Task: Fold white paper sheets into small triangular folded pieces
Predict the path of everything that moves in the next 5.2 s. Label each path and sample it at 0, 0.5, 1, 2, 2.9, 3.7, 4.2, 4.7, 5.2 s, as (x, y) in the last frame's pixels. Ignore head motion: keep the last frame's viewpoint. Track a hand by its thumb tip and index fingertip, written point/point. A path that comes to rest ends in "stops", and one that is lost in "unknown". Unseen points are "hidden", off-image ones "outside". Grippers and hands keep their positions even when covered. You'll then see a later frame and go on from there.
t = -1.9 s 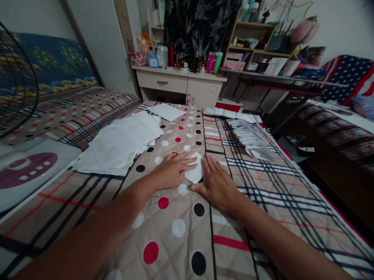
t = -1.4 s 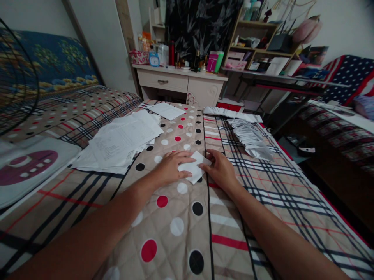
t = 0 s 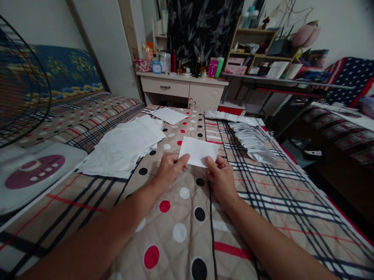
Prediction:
folded white paper sheet: (199, 152) (202, 153) (200, 152) (191, 175) (198, 159) (198, 159) (198, 157) (196, 162) (194, 162)
left hand: (189, 155)/(185, 168) (197, 160)/(191, 173) (188, 155)/(184, 170) (188, 156)/(182, 169) (186, 158)/(182, 166) (185, 159)/(183, 158) (192, 170)/(203, 166) (191, 180)/(200, 182) (193, 184)/(201, 183)
right hand: (206, 157)/(206, 162) (205, 158)/(210, 173) (210, 157)/(210, 173) (199, 163)/(202, 177) (218, 154)/(210, 170) (206, 160)/(204, 159) (204, 163)/(210, 170) (214, 164)/(217, 152) (206, 171)/(207, 171)

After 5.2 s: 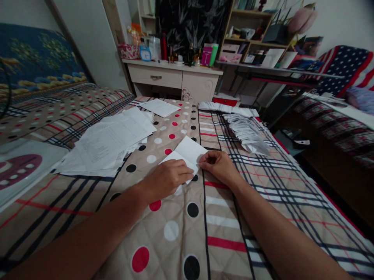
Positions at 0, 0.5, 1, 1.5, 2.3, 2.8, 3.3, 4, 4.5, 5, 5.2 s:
left hand: (186, 178)/(195, 177) (184, 176)/(191, 176) (183, 167)/(176, 172) (182, 163)/(176, 166) (183, 161)/(176, 164) (182, 161)/(175, 165) (187, 165)/(185, 163) (178, 170)/(182, 161) (186, 168)/(192, 168) (180, 165)/(190, 164) (181, 164)/(191, 165)
right hand: (200, 164)/(201, 164) (199, 166)/(201, 166) (200, 166)/(201, 167) (199, 166)/(201, 167) (199, 166)/(201, 167) (199, 166)/(201, 167) (199, 164)/(200, 165) (196, 167)/(207, 144) (196, 166)/(205, 147) (209, 161)/(203, 141) (210, 157)/(199, 152)

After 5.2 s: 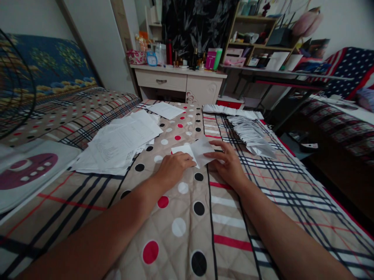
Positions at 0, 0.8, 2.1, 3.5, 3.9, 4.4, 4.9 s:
left hand: (187, 164)/(196, 166) (182, 176)/(195, 169) (183, 176)/(198, 171) (183, 177)/(199, 172) (185, 182)/(197, 174) (197, 170)/(200, 162) (196, 170)/(187, 152)
right hand: (215, 159)/(205, 153) (206, 170)/(199, 172) (207, 158)/(208, 161) (205, 157)/(205, 157) (203, 158)/(203, 161) (205, 158)/(205, 154) (203, 158)/(206, 148)

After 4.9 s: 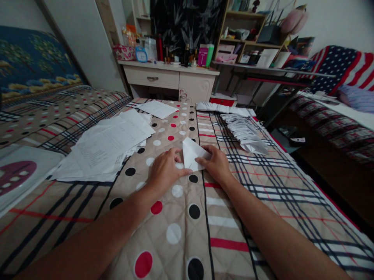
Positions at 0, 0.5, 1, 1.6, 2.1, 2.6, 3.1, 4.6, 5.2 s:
folded white paper sheet: (193, 154) (191, 152) (196, 165) (192, 171) (196, 196) (183, 159) (183, 155) (189, 164) (187, 162)
left hand: (190, 171)/(181, 152) (188, 167)/(183, 167) (180, 155)/(179, 159) (183, 154)/(178, 165) (190, 203)/(191, 188) (184, 170)/(184, 159) (189, 165)/(185, 160) (177, 157)/(171, 170) (189, 172)/(184, 173)
right hand: (197, 158)/(200, 148) (194, 159)/(196, 158) (195, 168)/(196, 170) (189, 171)/(187, 168) (193, 194)/(188, 189) (222, 152)/(201, 163) (192, 164)/(197, 168) (187, 175)/(192, 171) (186, 171)/(189, 171)

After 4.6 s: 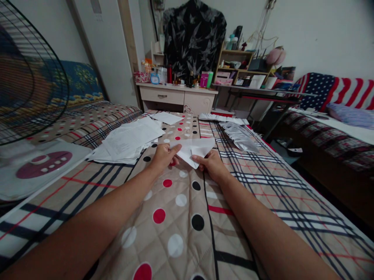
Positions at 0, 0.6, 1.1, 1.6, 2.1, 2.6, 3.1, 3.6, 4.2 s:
folded white paper sheet: (193, 150) (191, 149) (187, 147) (185, 147) stops
left hand: (184, 144)/(180, 156) (194, 156)/(189, 160) (190, 154)/(186, 154) (191, 155)/(189, 154) (190, 155)/(188, 151) (188, 153)/(187, 152) (188, 153)/(187, 153) (187, 151)/(185, 150) (189, 155)/(183, 152)
right hand: (192, 157)/(195, 157) (191, 154)/(193, 157) (196, 151)/(198, 152) (193, 153)/(200, 148) (199, 149)/(201, 147) (197, 151)/(200, 153) (200, 155)/(202, 156) (197, 153)/(198, 155) (192, 157)/(197, 160)

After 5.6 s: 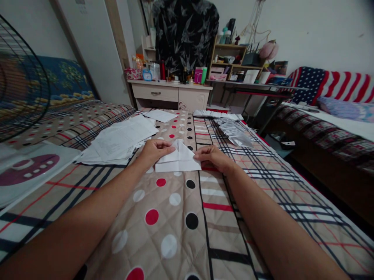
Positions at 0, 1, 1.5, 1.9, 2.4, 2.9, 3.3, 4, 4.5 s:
folded white paper sheet: (178, 158) (184, 166) (169, 173) (167, 174) (168, 173) (168, 173) (170, 173) (185, 159) (186, 158)
left hand: (177, 149)/(173, 148) (180, 159)/(178, 158) (173, 163)/(169, 166) (170, 166)/(169, 168) (169, 174)/(170, 171) (167, 170)/(170, 169) (172, 171)/(168, 167) (172, 158)/(171, 158) (171, 160)/(171, 159)
right hand: (194, 159)/(193, 156) (189, 158)/(190, 155) (171, 171)/(172, 168) (170, 170)/(172, 169) (171, 169)/(173, 169) (171, 169)/(173, 168) (173, 169)/(173, 168) (192, 160)/(195, 151) (193, 161)/(195, 152)

